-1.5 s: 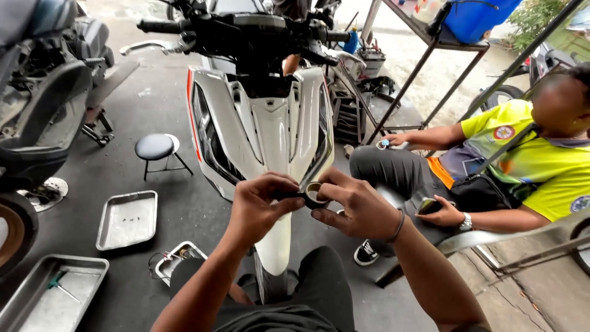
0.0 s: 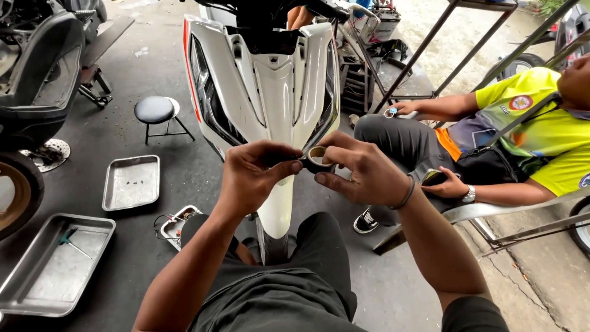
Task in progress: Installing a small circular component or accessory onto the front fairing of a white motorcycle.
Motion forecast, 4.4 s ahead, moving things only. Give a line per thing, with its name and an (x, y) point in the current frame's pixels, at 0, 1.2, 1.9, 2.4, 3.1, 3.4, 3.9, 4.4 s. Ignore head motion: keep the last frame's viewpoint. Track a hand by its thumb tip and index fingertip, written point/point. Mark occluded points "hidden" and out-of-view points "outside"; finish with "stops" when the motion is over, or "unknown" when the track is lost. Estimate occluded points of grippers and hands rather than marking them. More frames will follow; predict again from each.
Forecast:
roll of black electrical tape: (318, 159) (312, 172) (317, 179) (314, 181) (323, 164) (318, 166) (311, 155) (309, 161)
small black cylindrical component: (291, 159) (287, 180) (294, 175) (293, 178) (296, 163) (294, 163) (284, 162) (283, 161)
left hand: (304, 166)/(299, 153) (297, 185)/(294, 177) (303, 180)/(302, 173) (305, 186)/(300, 176) (310, 172)/(307, 161) (305, 169)/(305, 159) (292, 166)/(292, 158) (298, 168)/(293, 155)
right hand: (310, 176)/(327, 168) (303, 184)/(320, 180) (311, 192)/(326, 189) (311, 198)/(325, 192) (315, 183)/(331, 175) (311, 185)/(326, 177) (303, 170)/(317, 167) (305, 177)/(318, 172)

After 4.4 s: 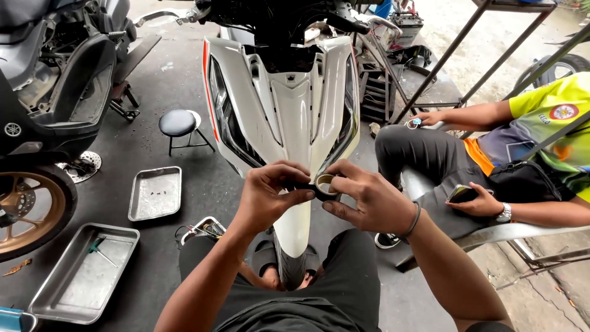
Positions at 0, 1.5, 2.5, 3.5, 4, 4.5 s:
roll of black electrical tape: (326, 186) (343, 186) (331, 184) (329, 183) (326, 185) (322, 186)
small black cylindrical component: (299, 186) (316, 181) (308, 190) (300, 185) stops
left hand: (314, 194)/(309, 180) (325, 189)/(326, 179) (315, 197)/(310, 189) (317, 191)/(307, 184) (312, 189)/(310, 182) (310, 191)/(307, 182)
right hand: (322, 203)/(337, 197) (336, 200)/(351, 196) (326, 201)/(339, 194) (322, 197)/(338, 195) (322, 200)/(337, 198) (316, 200)/(330, 199)

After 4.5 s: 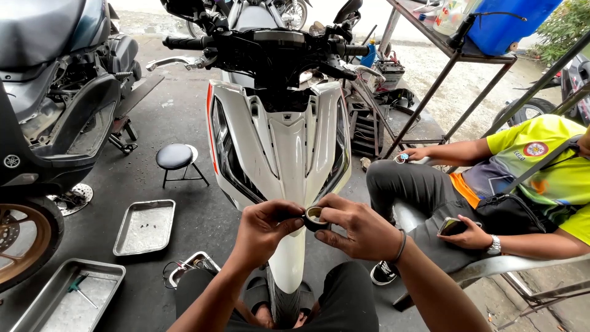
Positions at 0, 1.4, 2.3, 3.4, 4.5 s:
roll of black electrical tape: (315, 218) (311, 253) (304, 264) (327, 209) (319, 204)
left hand: (304, 223)/(302, 214) (303, 252)/(302, 248) (293, 268)/(292, 260) (313, 226)/(305, 214) (301, 216)/(297, 206)
right hand: (310, 232)/(324, 231) (308, 260)/(306, 260) (305, 273)/(312, 275) (320, 227)/(337, 220) (312, 219)/(329, 213)

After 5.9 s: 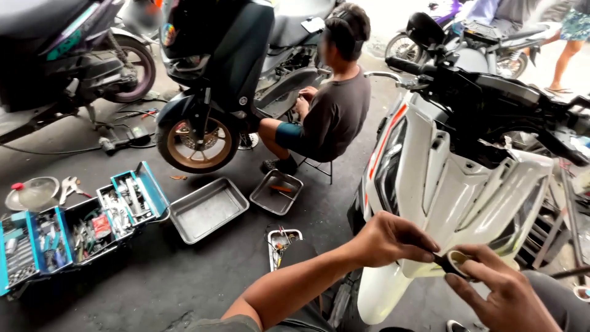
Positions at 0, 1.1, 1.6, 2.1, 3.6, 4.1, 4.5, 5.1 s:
roll of black electrical tape: (458, 263) (457, 277) (455, 269) (454, 269) (452, 279) (408, 290) (354, 280) (305, 272)
small black cylindrical component: (435, 257) (427, 261) (430, 258) (428, 259) (428, 265) (391, 280) hidden hidden
left hand: (431, 259)/(436, 247) (437, 277)/(436, 264) (441, 275)/(438, 261) (435, 273)/(436, 262) (435, 278)/(438, 266) (397, 287)/(400, 281) (344, 274)/(349, 271) (293, 235)/(294, 232)
right hand: (451, 280)/(450, 263) (447, 288)/(468, 299) (442, 282)/(463, 293) (438, 282)/(458, 291) (439, 291)/(460, 299) (399, 301)/(414, 308) (348, 283)/(357, 297) (308, 283)/(312, 290)

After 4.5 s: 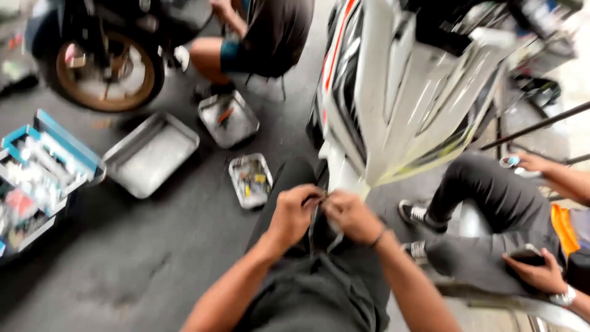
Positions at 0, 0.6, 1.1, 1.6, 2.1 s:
roll of black electrical tape: (327, 200) (278, 213) (273, 189) (257, 184) hidden
left hand: (317, 197)/(322, 194) (258, 165)/(258, 161) (271, 195)/(269, 200) (269, 190)/(252, 183) (270, 161)/(286, 161)
right hand: (322, 204)/(332, 214) (284, 226)/(289, 226) (270, 191)/(270, 172) (289, 177)/(288, 171) (291, 173)/(293, 161)

